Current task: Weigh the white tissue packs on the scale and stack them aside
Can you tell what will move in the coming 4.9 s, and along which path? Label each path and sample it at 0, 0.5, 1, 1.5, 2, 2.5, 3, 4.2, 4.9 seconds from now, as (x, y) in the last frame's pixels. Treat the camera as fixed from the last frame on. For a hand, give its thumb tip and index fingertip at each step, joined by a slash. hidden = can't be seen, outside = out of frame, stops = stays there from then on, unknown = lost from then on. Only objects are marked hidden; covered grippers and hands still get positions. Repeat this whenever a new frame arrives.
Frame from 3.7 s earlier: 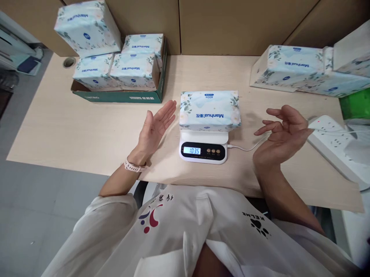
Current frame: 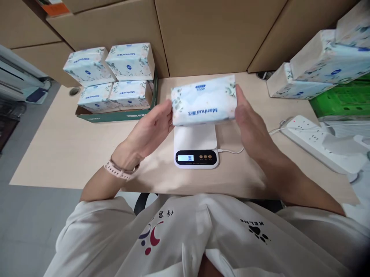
white floral tissue pack: (204, 101) (199, 122) stops
left hand: (173, 93)/(193, 96) (165, 117)/(176, 115) (140, 119)/(163, 116) (145, 121)/(167, 119) (145, 122)/(167, 120) (146, 123)/(167, 120) (146, 124)/(168, 121) (149, 127)/(168, 122) (160, 132)/(167, 117)
right hand: (237, 101)/(231, 83) (235, 119)/(227, 108) (264, 118)/(249, 109) (267, 117)/(239, 118) (271, 115)/(236, 122) (270, 115)/(237, 123) (267, 116)/(235, 127) (263, 116)/(231, 129) (244, 119)/(228, 123)

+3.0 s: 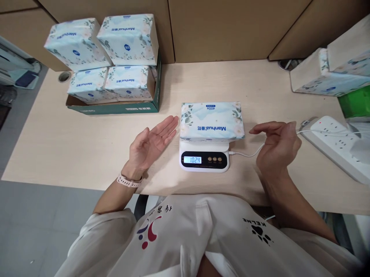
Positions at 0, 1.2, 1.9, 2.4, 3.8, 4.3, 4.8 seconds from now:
white floral tissue pack: (212, 121) (212, 121) (212, 121) (154, 87) (111, 64) stops
white floral tissue pack: hidden hidden hidden hidden outside (224, 113) (208, 121)
left hand: (148, 123)/(174, 119) (152, 128)/(175, 120) (165, 133)/(173, 113) (124, 104)/(118, 67) unknown
right hand: (300, 119)/(254, 129) (295, 119)/(247, 131) (268, 120)/(243, 123) (178, 105)/(179, 86) unknown

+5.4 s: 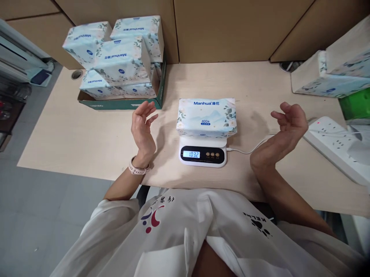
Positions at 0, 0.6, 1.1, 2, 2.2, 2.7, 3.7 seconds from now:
left hand: (136, 115)/(148, 104) (140, 115)/(155, 107) (145, 115)/(161, 113) (151, 117)/(166, 114) (151, 118)/(167, 114) (153, 118)/(168, 111) (150, 118)/(175, 110)
right hand: (291, 136)/(295, 108) (291, 137)/(298, 108) (287, 132)/(268, 119) (281, 135)/(244, 129) (278, 133)/(243, 129) (279, 133)/(243, 129) (285, 131)/(244, 124)

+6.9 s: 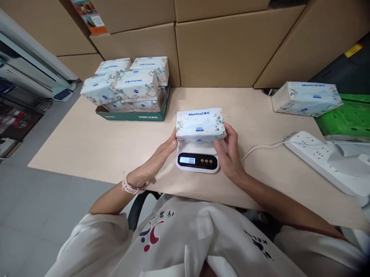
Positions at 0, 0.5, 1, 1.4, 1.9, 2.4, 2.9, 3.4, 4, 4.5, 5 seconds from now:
white floral tissue pack: (200, 125) (201, 126) (201, 126) (201, 126) (201, 126) (201, 126) (201, 126) (201, 126) (201, 126) (181, 95) (143, 54)
left hand: (178, 140)/(184, 126) (145, 117)/(163, 106) (148, 123)/(170, 109) unknown
right hand: (215, 142)/(223, 123) (264, 147)/(270, 122) (240, 162)/(259, 124) (246, 162)/(262, 127) (241, 161)/(257, 125) (237, 156)/(255, 122) (239, 151)/(249, 118) (251, 143)/(230, 124) (250, 137)/(228, 126) (193, 115)/(206, 82) (149, 49)/(161, 43)

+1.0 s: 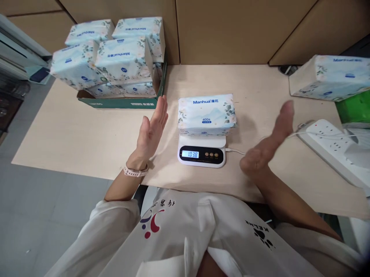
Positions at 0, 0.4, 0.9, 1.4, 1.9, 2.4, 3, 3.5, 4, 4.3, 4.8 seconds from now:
white floral tissue pack: (206, 114) (206, 114) (206, 114) (206, 114) (206, 114) (206, 114) (206, 114) (183, 76) (126, 12) (123, 7) (123, 7)
white floral tissue pack: (331, 78) (331, 78) (331, 78) (331, 78) (331, 78) (331, 78) (331, 78) (331, 78) (331, 78) (331, 78) (301, 80)
right hand: (254, 161)/(286, 115) (262, 161)/(290, 119) (256, 160)/(284, 117) (251, 153)/(280, 112) (254, 147)/(270, 106) (269, 137)/(242, 113) (268, 130)/(239, 115) (200, 104)/(219, 55) (134, 2)/outside outside (312, 69)/(323, 62)

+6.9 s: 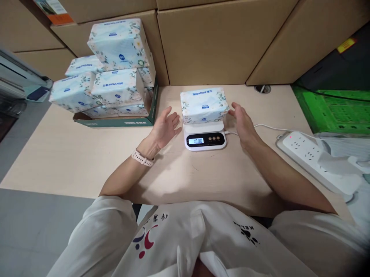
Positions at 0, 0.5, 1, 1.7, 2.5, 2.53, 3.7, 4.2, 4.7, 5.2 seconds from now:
white floral tissue pack: (73, 92) (73, 92) (73, 92) (73, 92) (73, 92) (73, 92) (73, 92) (73, 92) (60, 101) (45, 112)
white floral tissue pack: (204, 105) (204, 105) (204, 105) (204, 105) (204, 105) (204, 105) (145, 62) (100, 69) (91, 69) (74, 70)
left hand: (173, 105)/(185, 110) (159, 124)/(168, 115) (158, 124)/(167, 117) (155, 122)/(168, 118) (154, 122)/(167, 117) (154, 121)/(167, 117) (98, 50)/(111, 36) (61, 55)/(73, 55) unknown
right hand: (237, 103)/(229, 103) (249, 123)/(247, 105) (249, 123)/(245, 107) (247, 123)/(243, 107) (248, 123)/(243, 108) (248, 122)/(243, 108) (158, 67)/(167, 40) (100, 61)/(112, 43) (95, 80)/(96, 59) (92, 95)/(87, 66)

